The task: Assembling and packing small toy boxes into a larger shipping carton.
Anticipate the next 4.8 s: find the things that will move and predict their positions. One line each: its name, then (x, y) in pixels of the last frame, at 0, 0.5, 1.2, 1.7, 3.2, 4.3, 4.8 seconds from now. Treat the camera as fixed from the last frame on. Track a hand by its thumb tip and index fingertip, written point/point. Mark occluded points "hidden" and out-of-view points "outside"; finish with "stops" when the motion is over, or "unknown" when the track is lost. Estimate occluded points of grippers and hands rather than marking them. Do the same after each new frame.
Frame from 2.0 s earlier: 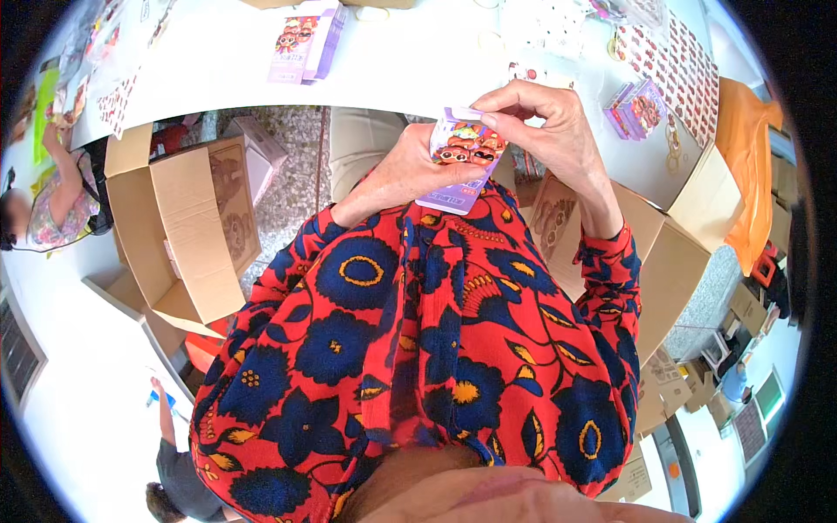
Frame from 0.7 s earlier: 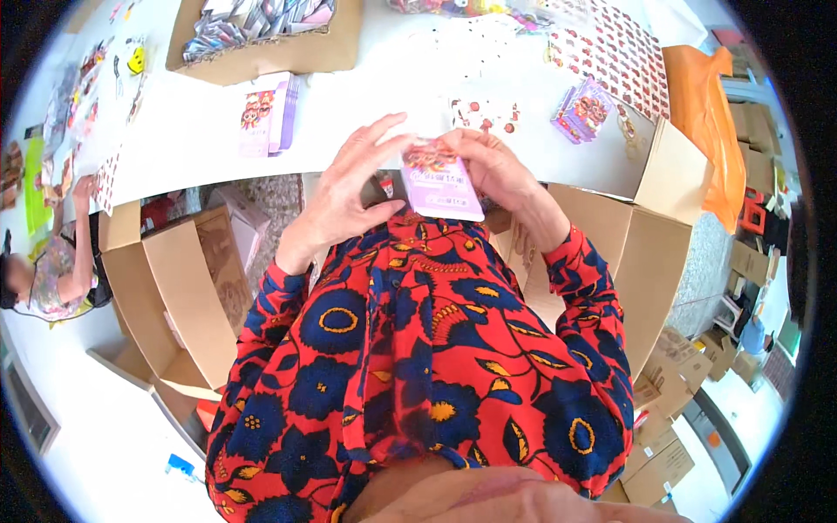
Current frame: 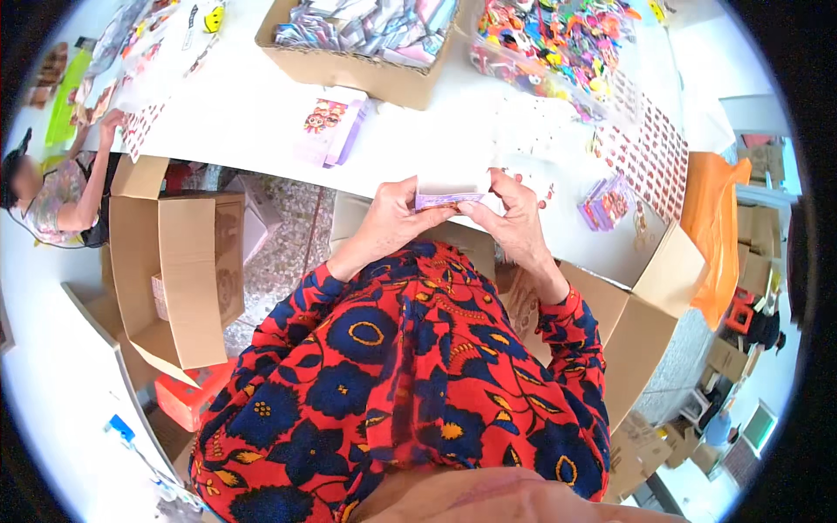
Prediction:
purple cartoon toy box: (449, 196) (389, 161) (377, 151) (388, 156) (435, 180) (443, 206) (450, 206)
cartoon card packet: hidden hidden (387, 18) (395, 20) (462, 149) hidden hidden
left hand: (446, 213)/(448, 190) (397, 177)/(394, 152) (382, 174)/(377, 150) (394, 179)/(389, 154) (431, 202)/(435, 179) (439, 224)/(444, 200) (445, 221)/(450, 200)
right hand: (461, 210)/(463, 187) (429, 37)/(424, 18) (424, 14)/(406, 7) (446, 23)/(419, 13) (500, 149)/(497, 140) (542, 142)/(546, 125) (548, 147)/(556, 143)

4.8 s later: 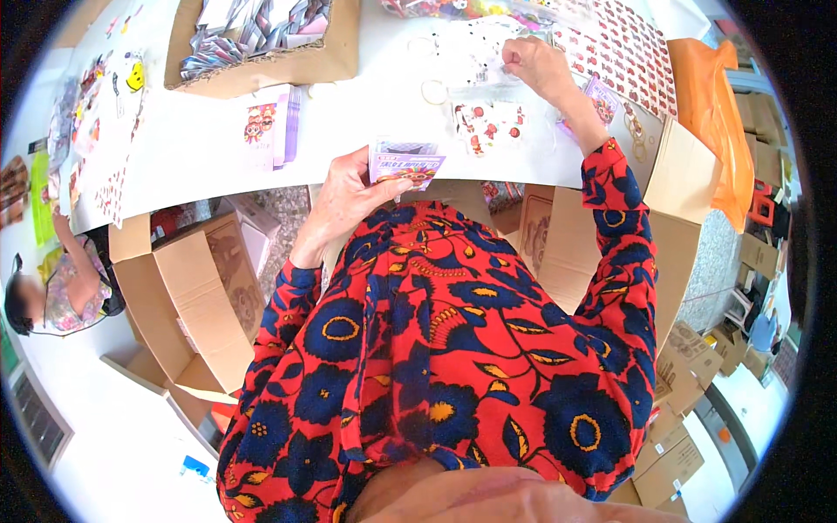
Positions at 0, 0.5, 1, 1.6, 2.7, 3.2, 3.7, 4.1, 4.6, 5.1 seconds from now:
purple cartoon toy box: (405, 166) (438, 151) (447, 151) (414, 145) (430, 153) (416, 138) (401, 127) (405, 126) (411, 115) (434, 133)
small black-and-white trinket: (506, 68) (529, 55) (450, 127) hidden hidden hidden hidden hidden hidden hidden
orange plastic toy: hidden hidden hidden hidden hidden hidden hidden outside outside (431, 75)
left hand: (405, 184)/(405, 159) (435, 169)/(433, 148) (449, 172)/(451, 151) (412, 165)/(409, 143) (431, 176)/(435, 153) (409, 165)/(412, 142) (398, 156)/(399, 135) (401, 157)/(403, 133) (408, 147)/(410, 125) (438, 157)/(439, 136)
right hand: (506, 70)/(513, 63) (530, 54)/(530, 55) (471, 117)/(466, 113) (521, 116)/(508, 99) (460, 131)/(455, 120) outside outside outside outside (456, 71)/(447, 63)

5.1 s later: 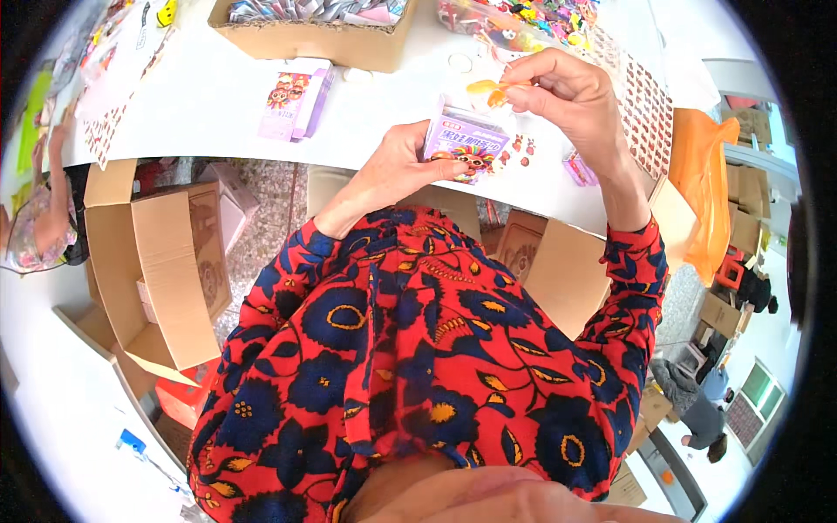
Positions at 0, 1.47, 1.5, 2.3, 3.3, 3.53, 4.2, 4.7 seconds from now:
purple cartoon toy box: (464, 144) (452, 133) (452, 133) (453, 142) (444, 145) (439, 151) (451, 156) (442, 149)
left hand: (464, 166)/(467, 147) (453, 154)/(454, 129) (453, 154)/(455, 130) (443, 161)/(441, 101) (427, 161)/(425, 108) (430, 163)/(421, 106) (439, 179)/(437, 99) (439, 163)/(424, 90)
right hand: (513, 94)/(506, 85) (481, 139)/(493, 93) (480, 140)/(491, 96) (481, 143)/(489, 108) (472, 147)/(457, 113) (464, 148)/(447, 119) (476, 128)/(468, 118) (476, 140)/(460, 115)

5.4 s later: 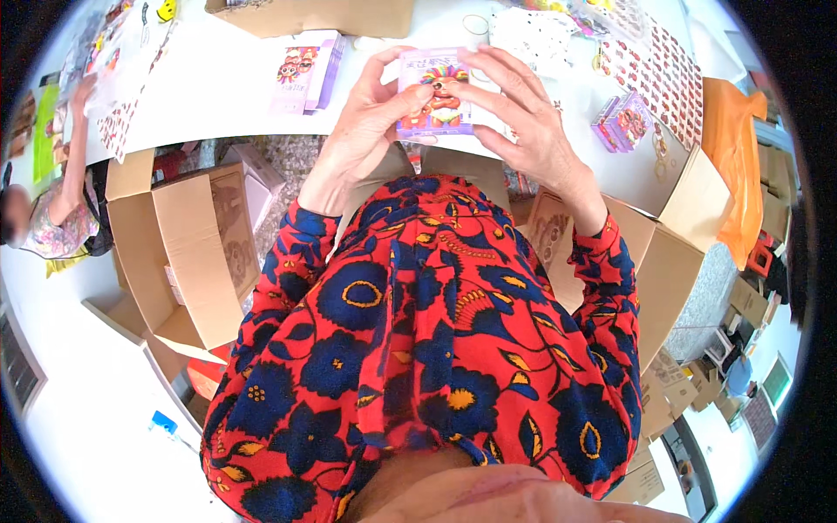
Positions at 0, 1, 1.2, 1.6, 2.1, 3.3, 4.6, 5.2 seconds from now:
purple cartoon toy box: (435, 94) (477, 111) (506, 122) (656, 130) (638, 119) stops
purple cartoon toy box: (294, 76) (294, 76) (294, 76) (294, 76) (295, 69) (388, 66) (441, 115) (452, 121)
left hand: (423, 88)/(411, 55) (453, 115)/(452, 87) (448, 120)/(442, 81) (421, 126)/(425, 97) (304, 78)/(254, 62) (404, 91)/(355, 40) (455, 117)/(413, 54) (473, 138)/(466, 101)
right hand: (480, 120)/(455, 85) (495, 117)/(492, 85) (512, 121)/(511, 89) (653, 117)/(656, 110) (655, 122)/(666, 111) (414, 89)/(418, 50) (461, 105)/(468, 95) (481, 106)/(493, 62)

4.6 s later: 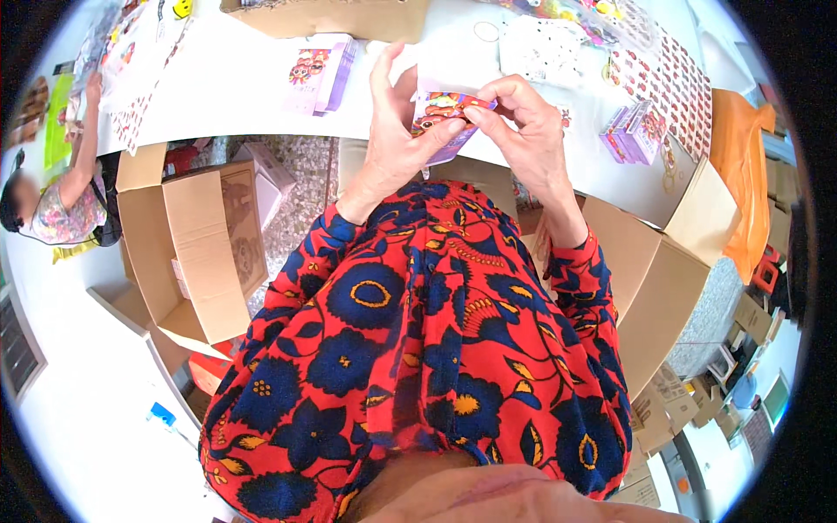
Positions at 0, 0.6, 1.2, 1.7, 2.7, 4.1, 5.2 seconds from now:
purple cartoon toy box: (449, 120) (458, 125) (460, 133) (461, 138) (486, 169) (473, 149) (470, 150)
left hand: (462, 122)/(423, 59) (479, 143)/(474, 106) (480, 156)/(480, 122) (478, 169)/(481, 131) (496, 195)/(502, 152) (490, 176)/(496, 142) (485, 175)/(487, 138)
right hand: (469, 110)/(476, 100) (488, 111)/(500, 69) (490, 120)/(472, 96) (491, 127)/(473, 104) (515, 113)/(496, 90) (514, 141)/(490, 121) (527, 130)/(500, 110)

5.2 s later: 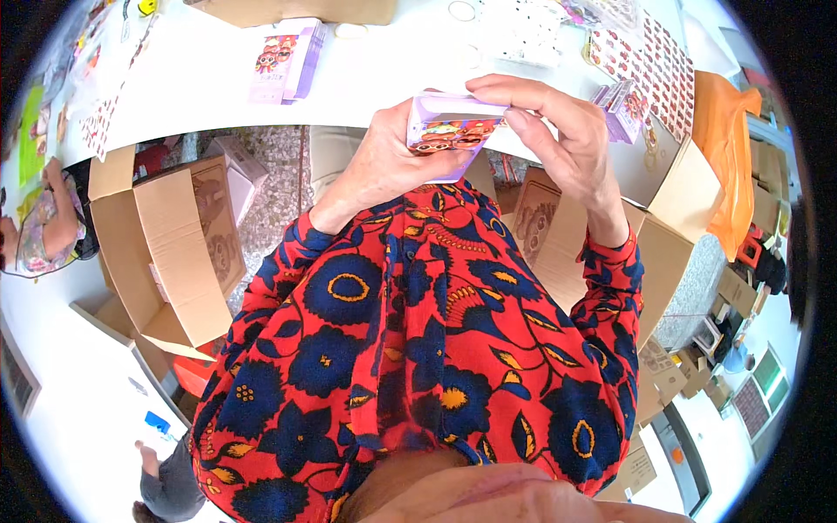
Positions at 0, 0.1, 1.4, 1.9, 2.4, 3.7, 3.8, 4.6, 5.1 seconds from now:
purple cartoon toy box: (451, 135) (451, 135) (449, 167) (433, 174) (430, 194) (426, 190) (426, 190) (432, 162) (431, 156)
left hand: (465, 158)/(466, 120) (468, 158)/(469, 118) (463, 188)/(469, 156) (450, 180)/(451, 150) (415, 176)/(415, 141) (413, 178)/(408, 151) (414, 177)/(411, 155) (423, 150)/(414, 120) (448, 170)/(420, 93)
right hand: (510, 112)/(481, 92) (508, 113)/(484, 96) (480, 154)/(465, 138) (456, 152)/(440, 118) (452, 171)/(439, 142) (455, 173)/(450, 152) (455, 173)/(449, 157) (462, 148)/(459, 114) (464, 138)/(463, 110)

